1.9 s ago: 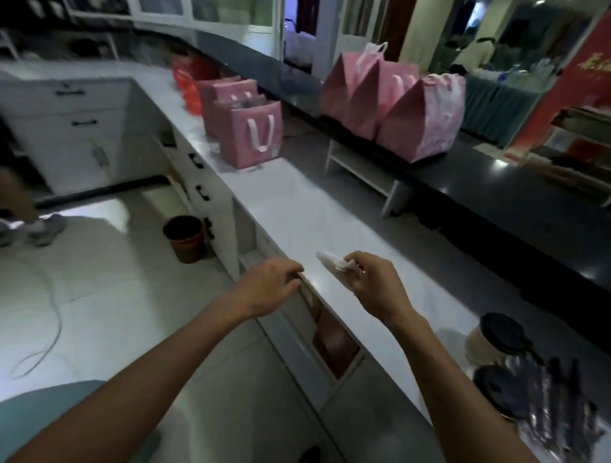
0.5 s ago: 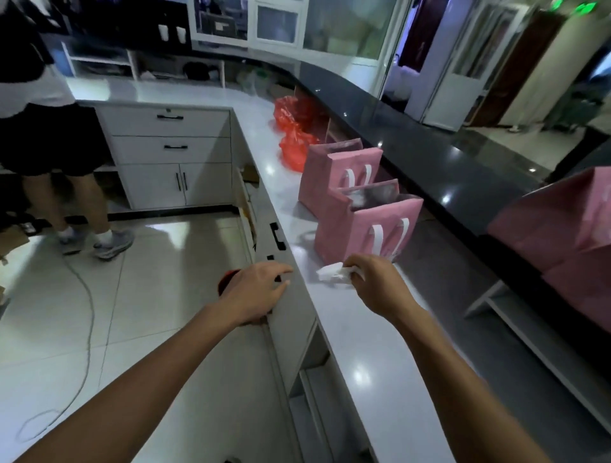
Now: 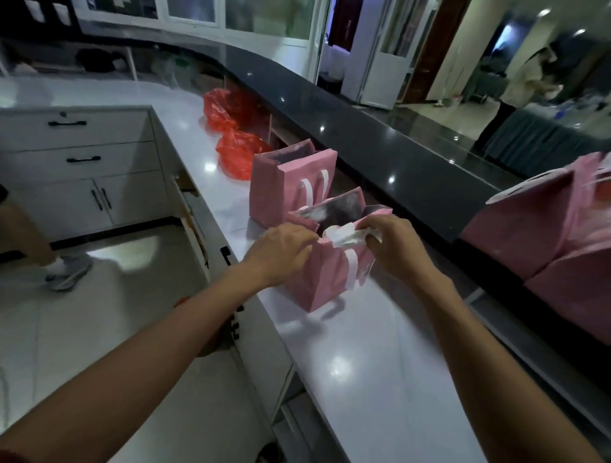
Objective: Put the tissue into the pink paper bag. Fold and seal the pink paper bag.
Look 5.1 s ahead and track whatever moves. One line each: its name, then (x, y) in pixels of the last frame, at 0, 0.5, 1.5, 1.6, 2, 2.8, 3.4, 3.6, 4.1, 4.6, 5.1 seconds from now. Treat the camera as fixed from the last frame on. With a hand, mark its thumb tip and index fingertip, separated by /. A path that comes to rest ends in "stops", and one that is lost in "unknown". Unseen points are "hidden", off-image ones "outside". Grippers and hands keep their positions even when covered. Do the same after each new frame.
white tissue: (346, 234) (322, 197) (335, 239) (330, 239) hidden hidden hidden hidden hidden hidden hidden
pink patterned bag with white handles: (334, 258) (339, 256) (345, 259) (344, 259) (341, 255) (356, 274) (349, 277) stops
left hand: (308, 245)/(314, 240) (325, 236)/(317, 229) (322, 234)/(320, 230) (323, 229)/(324, 224) (315, 214)/(324, 215) (339, 215)/(357, 204) (331, 233)/(341, 220) (331, 237)/(336, 225) (336, 236)/(339, 228) (337, 236)/(340, 227) (340, 237)/(349, 209)
right hand: (372, 237)/(359, 230) (342, 209)/(331, 201) (357, 253)/(345, 248) (356, 243)/(348, 241) (309, 231)/(318, 220) (400, 292)/(397, 272) (373, 281)/(386, 268) (384, 281)/(389, 269) (383, 261)/(390, 254) (379, 243)/(386, 241) (382, 228)/(388, 236)

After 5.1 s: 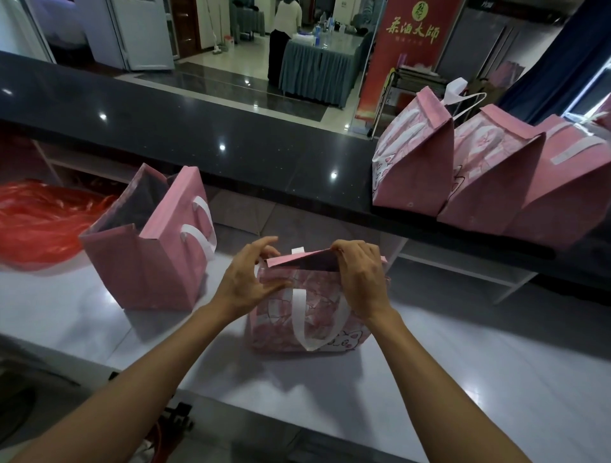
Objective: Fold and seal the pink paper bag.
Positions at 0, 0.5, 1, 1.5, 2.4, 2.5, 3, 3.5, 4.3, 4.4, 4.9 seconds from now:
pink patterned bag with white handles: (311, 302) (311, 302) (312, 304) (306, 306) (297, 310) (296, 310) (294, 314) (289, 318) (314, 325) (314, 325) (335, 322)
left hand: (292, 281)/(275, 241) (286, 275)/(278, 261) (278, 277)/(277, 261) (272, 275)/(273, 262) (263, 281)/(266, 269) (264, 280)/(265, 268) (284, 285)/(289, 263) (294, 277)/(292, 274) (281, 275)/(280, 273) (276, 274)/(279, 271) (296, 263)/(298, 252)
right hand: (336, 249)/(337, 248) (354, 283)/(367, 252) (369, 273)/(365, 257) (368, 267)/(367, 263) (331, 284)/(334, 269) (332, 281)/(334, 273) (331, 278)/(333, 278) (319, 281)/(318, 281) (356, 295)/(359, 291) (361, 296)/(364, 293) (382, 307)/(385, 311)

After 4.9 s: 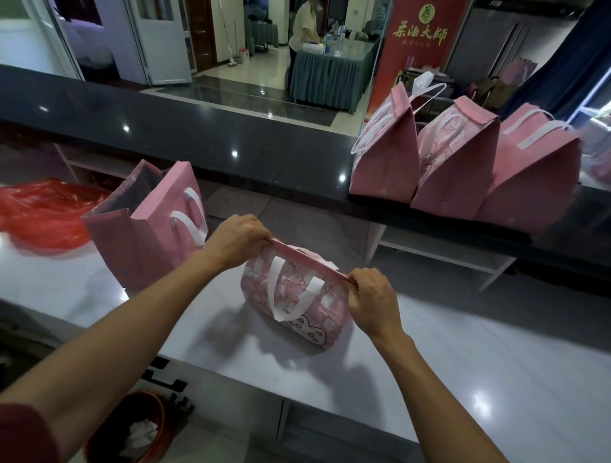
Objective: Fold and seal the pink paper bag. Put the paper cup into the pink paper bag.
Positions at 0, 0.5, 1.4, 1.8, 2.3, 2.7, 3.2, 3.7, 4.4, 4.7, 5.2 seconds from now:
pink patterned bag with white handles: (296, 291) (295, 295) (279, 276) (261, 193) (305, 143) (319, 140) (322, 135) (312, 151) stops
left hand: (270, 243)/(272, 234) (288, 293)/(279, 268) (284, 334)/(255, 294) (259, 249)/(230, 200) (294, 170)/(281, 138) (301, 160)/(296, 129) (304, 159)/(288, 130) (363, 239)/(364, 222) outside outside outside
right hand: (348, 283)/(350, 287) (327, 317)/(323, 309) (305, 320)/(319, 286) (293, 249)/(307, 203) (312, 180)/(331, 154) (321, 165)/(345, 145) (327, 181)/(334, 163) (407, 259)/(412, 244) outside outside outside

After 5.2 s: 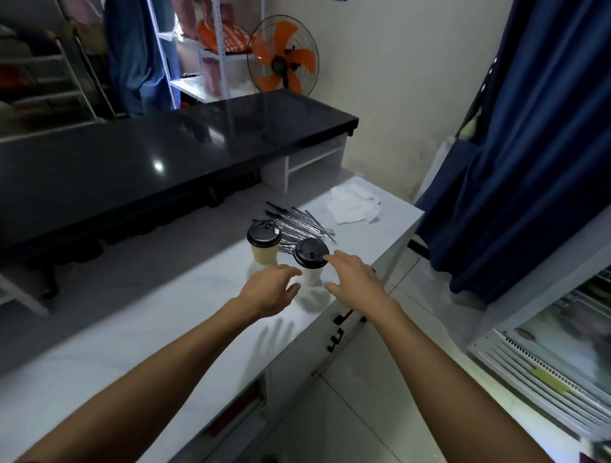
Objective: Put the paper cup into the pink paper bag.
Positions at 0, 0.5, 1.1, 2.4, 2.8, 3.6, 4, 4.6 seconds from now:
white paper cup with black lid: (310, 262) (305, 264) (177, 354) hidden hidden hidden hidden hidden
left hand: (299, 283)/(300, 270) (268, 285)/(262, 276) (162, 405)/(147, 393) unknown
right hand: (328, 282)/(327, 254) (306, 270)/(290, 246) (185, 365)/(146, 342) unknown

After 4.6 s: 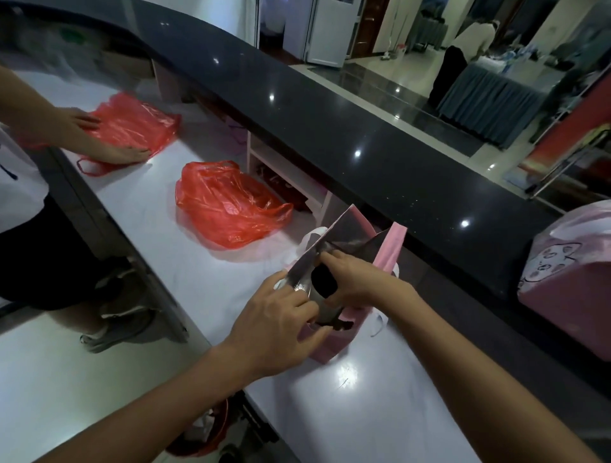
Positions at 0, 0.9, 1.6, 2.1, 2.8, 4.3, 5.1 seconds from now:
white paper cup with black lid: (323, 286) (315, 296) (318, 307) (312, 308) hidden hidden hidden
left hand: (325, 320)/(303, 318) (322, 318)/(298, 319) (309, 328)/(292, 331) (312, 324)/(298, 327) (375, 312)/(374, 300) unknown
right hand: (327, 308)/(320, 266) (314, 316)/(307, 272) (324, 316)/(309, 278) (316, 313)/(303, 283) (405, 293)/(401, 268) unknown

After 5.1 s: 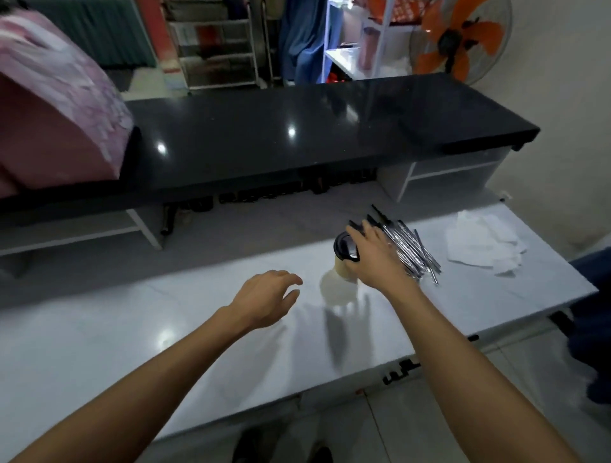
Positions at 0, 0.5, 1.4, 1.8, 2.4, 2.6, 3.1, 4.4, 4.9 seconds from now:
tan paper cup with black lid: (347, 254) (297, 259) outside outside outside outside outside outside outside
left hand: (296, 289)/(300, 281) (244, 301)/(246, 292) outside outside outside outside outside outside outside
right hand: (346, 261)/(351, 226) (289, 260)/(288, 233) outside outside outside outside outside outside outside

